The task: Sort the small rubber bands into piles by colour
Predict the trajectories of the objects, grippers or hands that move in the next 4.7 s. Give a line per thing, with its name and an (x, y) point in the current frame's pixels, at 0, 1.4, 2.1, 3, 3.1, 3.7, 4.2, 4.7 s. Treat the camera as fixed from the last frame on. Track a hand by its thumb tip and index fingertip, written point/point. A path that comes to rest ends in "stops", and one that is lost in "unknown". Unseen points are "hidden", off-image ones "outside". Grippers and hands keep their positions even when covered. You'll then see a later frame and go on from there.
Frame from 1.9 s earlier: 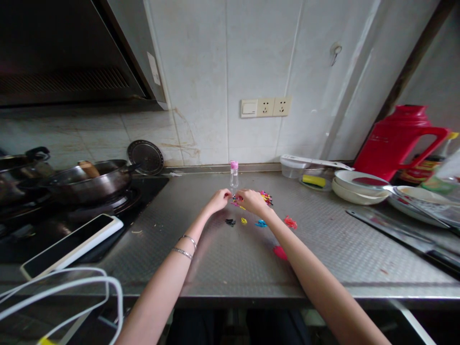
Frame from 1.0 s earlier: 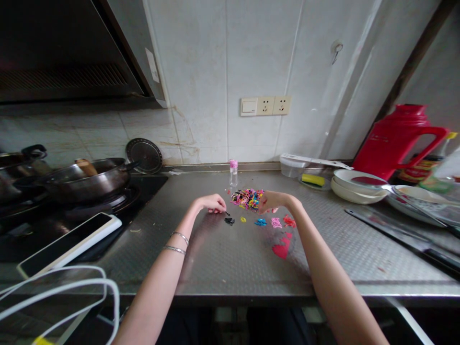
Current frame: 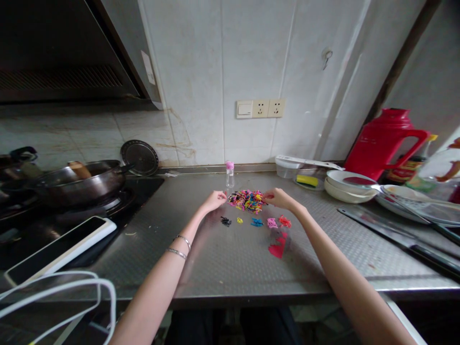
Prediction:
pink rubber band: hidden hidden (232, 203) (260, 210) (266, 216) hidden hidden hidden
left hand: (226, 200)/(228, 201) (232, 205)/(233, 205) (232, 205)/(232, 205) (259, 212)/(259, 214) (264, 216)/(265, 218) (246, 197)/(245, 197) (222, 192)/(222, 190) (221, 191)/(222, 191)
right hand: (265, 201)/(262, 202) (267, 207)/(266, 208) (273, 200)/(275, 206) (276, 200)/(275, 203) (276, 200)/(275, 203) (275, 200)/(273, 202) (270, 205)/(264, 201) (271, 201)/(265, 197)

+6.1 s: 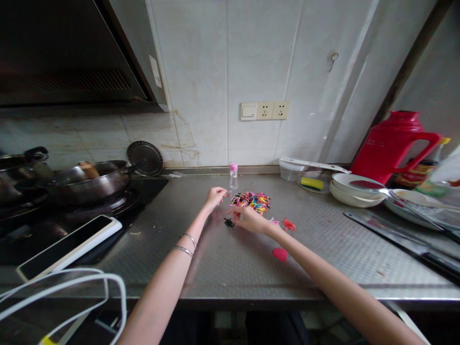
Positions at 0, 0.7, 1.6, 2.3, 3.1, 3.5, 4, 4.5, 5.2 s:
left hand: (226, 192)/(228, 193) (233, 206)/(233, 206) (269, 217)/(269, 219) (240, 200)/(240, 200) (230, 198)/(231, 198) (230, 198)/(231, 198) (231, 199)/(232, 199) (239, 205)/(240, 206) (242, 207)/(242, 209)
right hand: (237, 219)/(227, 216) (281, 195)/(277, 192) (283, 199)/(279, 196) (272, 205)/(269, 204) (264, 209)/(261, 209) (264, 206)/(262, 206) (259, 207)/(258, 208) (250, 214)/(246, 212) (264, 203)/(262, 204)

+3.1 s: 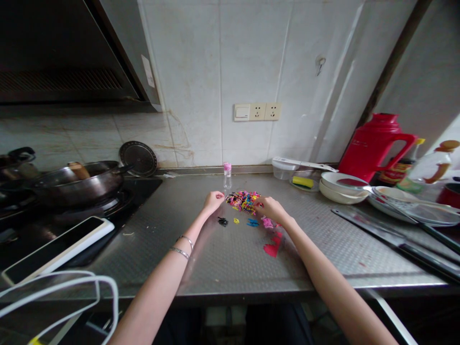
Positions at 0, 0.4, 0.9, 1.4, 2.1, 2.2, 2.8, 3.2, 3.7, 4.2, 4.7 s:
yellow rubber band: hidden hidden hidden hidden (237, 206) (237, 206) (236, 218) hidden hidden hidden hidden
left hand: (224, 198)/(225, 198) (224, 197)/(225, 198) (225, 198)/(226, 199) (233, 204)/(233, 205) (236, 206)/(235, 209) (237, 206)/(236, 208) (237, 217)/(236, 218) (230, 204)/(230, 207) (219, 201)/(222, 201) (218, 202)/(220, 201) (216, 202)/(220, 201)
right hand: (257, 207)/(254, 207) (256, 205)/(255, 205) (252, 206)/(250, 206) (243, 213)/(239, 211) (257, 202)/(254, 202) (257, 202)/(255, 202) (259, 203)/(257, 203) (258, 204)/(256, 202) (257, 204)/(253, 200) (259, 199)/(257, 195) (256, 197)/(256, 195)

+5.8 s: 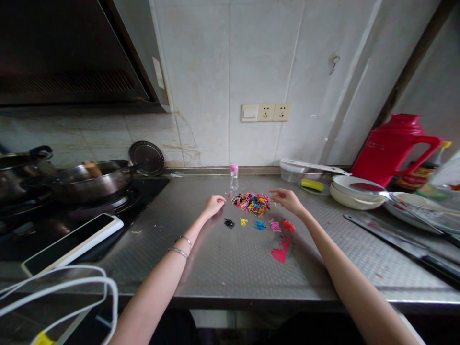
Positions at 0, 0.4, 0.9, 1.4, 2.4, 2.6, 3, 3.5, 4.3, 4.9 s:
black rubber band: hidden (250, 202) (226, 230) (226, 230) (226, 230) (226, 230) (226, 230) (226, 230) (226, 230) hidden
left hand: (222, 203)/(226, 203) (222, 203)/(226, 203) (222, 203)/(227, 203) (222, 202)/(226, 202) (222, 202)/(226, 201) (223, 202)/(226, 201) (223, 203)/(226, 202) (223, 203)/(226, 202) (222, 202)/(226, 201) (247, 202)/(249, 200)
right hand: (272, 198)/(269, 193) (252, 205)/(248, 200) (233, 223)/(226, 218) (267, 197)/(264, 195) (248, 202)/(247, 198) (240, 201)/(239, 195) (246, 204)/(243, 197) (279, 203)/(275, 201) (274, 202)/(274, 204) (273, 201)/(273, 204)

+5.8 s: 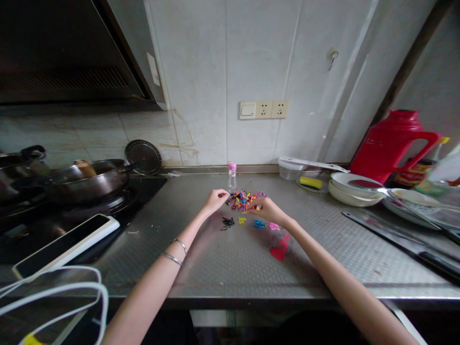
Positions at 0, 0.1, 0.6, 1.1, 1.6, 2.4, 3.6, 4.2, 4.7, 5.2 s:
yellow rubber band: (247, 208) (243, 215) (242, 227) hidden hidden hidden hidden hidden hidden hidden
left hand: (229, 196)/(230, 198) (231, 197)/(233, 200) (226, 198)/(228, 199) (218, 198)/(221, 197) (218, 199)/(222, 198) (219, 199)/(222, 198) (223, 198)/(225, 199) (224, 197)/(225, 198) (228, 219)/(223, 221) (226, 205)/(223, 210)
right hand: (249, 211)/(248, 212) (246, 216)/(244, 217) (270, 200)/(268, 199) (268, 201)/(265, 200) (267, 200)/(261, 199) (276, 216)/(268, 215) (272, 205)/(267, 206) (272, 205)/(268, 206) (271, 200)/(266, 199) (268, 198)/(265, 196)

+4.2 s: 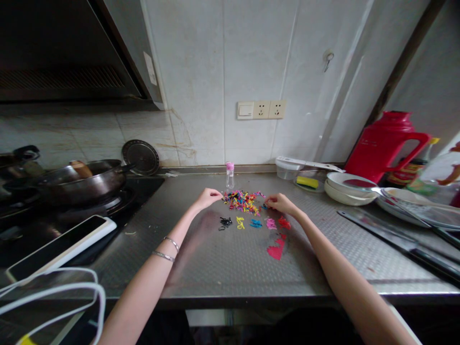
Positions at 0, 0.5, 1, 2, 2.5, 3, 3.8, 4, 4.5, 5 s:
left hand: (222, 197)/(223, 199) (226, 219)/(221, 221) (224, 205)/(221, 210) (221, 202)/(221, 207) (223, 203)/(223, 206) (224, 201)/(225, 203) (229, 198)/(230, 199) (229, 199)/(230, 201) (229, 202)/(230, 204) (231, 207)/(231, 208)
right hand: (269, 204)/(265, 206) (268, 200)/(264, 199) (265, 198)/(262, 196) (270, 197)/(268, 197) (277, 218)/(273, 219) (266, 206)/(266, 207) (265, 202)/(262, 199) (253, 202)/(249, 199) (231, 223)/(223, 220) (260, 196)/(255, 194)

